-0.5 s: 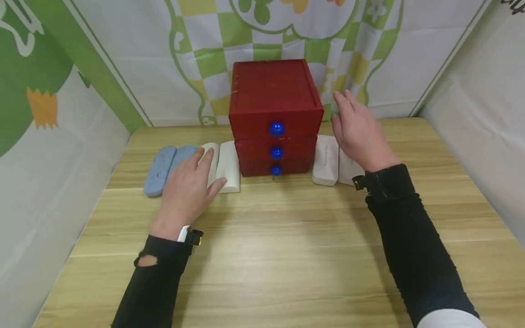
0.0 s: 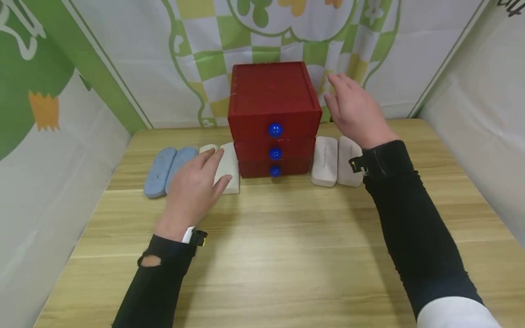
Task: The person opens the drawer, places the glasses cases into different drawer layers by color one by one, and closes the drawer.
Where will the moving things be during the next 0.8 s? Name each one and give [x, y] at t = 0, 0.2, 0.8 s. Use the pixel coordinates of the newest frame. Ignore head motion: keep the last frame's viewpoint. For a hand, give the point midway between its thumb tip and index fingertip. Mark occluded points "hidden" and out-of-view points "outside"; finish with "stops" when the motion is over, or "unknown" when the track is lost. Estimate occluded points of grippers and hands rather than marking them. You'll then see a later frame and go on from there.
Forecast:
left hand: [221, 164] [226, 162] [246, 157]
right hand: [319, 87] [315, 83] [297, 83]

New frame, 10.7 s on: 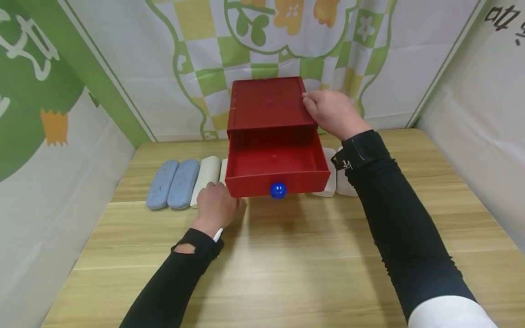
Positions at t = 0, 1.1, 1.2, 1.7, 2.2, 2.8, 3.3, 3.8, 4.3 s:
white glasses case: [225, 180] [228, 196] [228, 197] [229, 198] [230, 198] [228, 199] [219, 187] [180, 162] [189, 156]
left hand: [227, 198] [229, 213] [229, 215] [230, 209] [228, 209] [221, 206] [210, 199] [174, 168] [181, 156]

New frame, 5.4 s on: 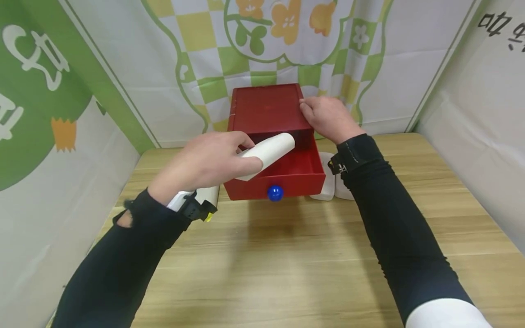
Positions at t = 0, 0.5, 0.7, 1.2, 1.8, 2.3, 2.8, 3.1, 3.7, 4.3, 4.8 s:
white glasses case: [262, 155] [273, 155] [276, 153] [284, 150] [289, 151] [290, 151] [294, 153] stops
left hand: [247, 160] [260, 159] [263, 160] [273, 160] [278, 160] [279, 160] [281, 159] [283, 158] [280, 153] [233, 127] [193, 143]

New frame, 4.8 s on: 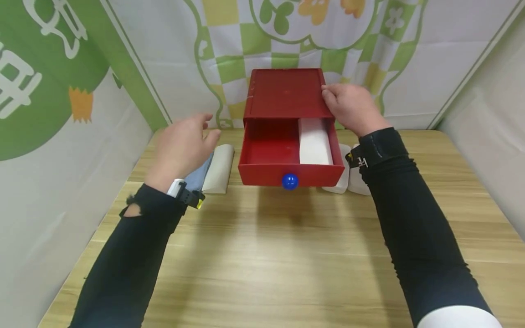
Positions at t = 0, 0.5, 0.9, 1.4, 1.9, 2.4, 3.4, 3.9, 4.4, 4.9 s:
white glasses case: [218, 169] [222, 166] [222, 163] [221, 163] [221, 163] [224, 168] [225, 171] [227, 172] [221, 162] [203, 134]
left hand: [209, 125] [216, 163] [219, 176] [215, 179] [216, 181] [218, 184] [220, 182] [222, 178] [215, 167] [196, 135]

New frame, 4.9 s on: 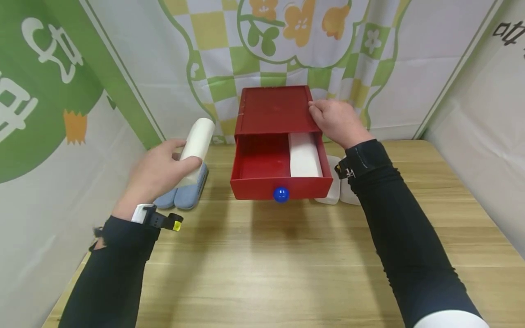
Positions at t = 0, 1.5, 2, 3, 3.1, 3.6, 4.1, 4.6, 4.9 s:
white glasses case: [195, 149] [261, 155] [264, 156] [279, 152] stops
left hand: [189, 151] [250, 159] [253, 161] [269, 169] [270, 170] [271, 172] [269, 168] [271, 164] [274, 156]

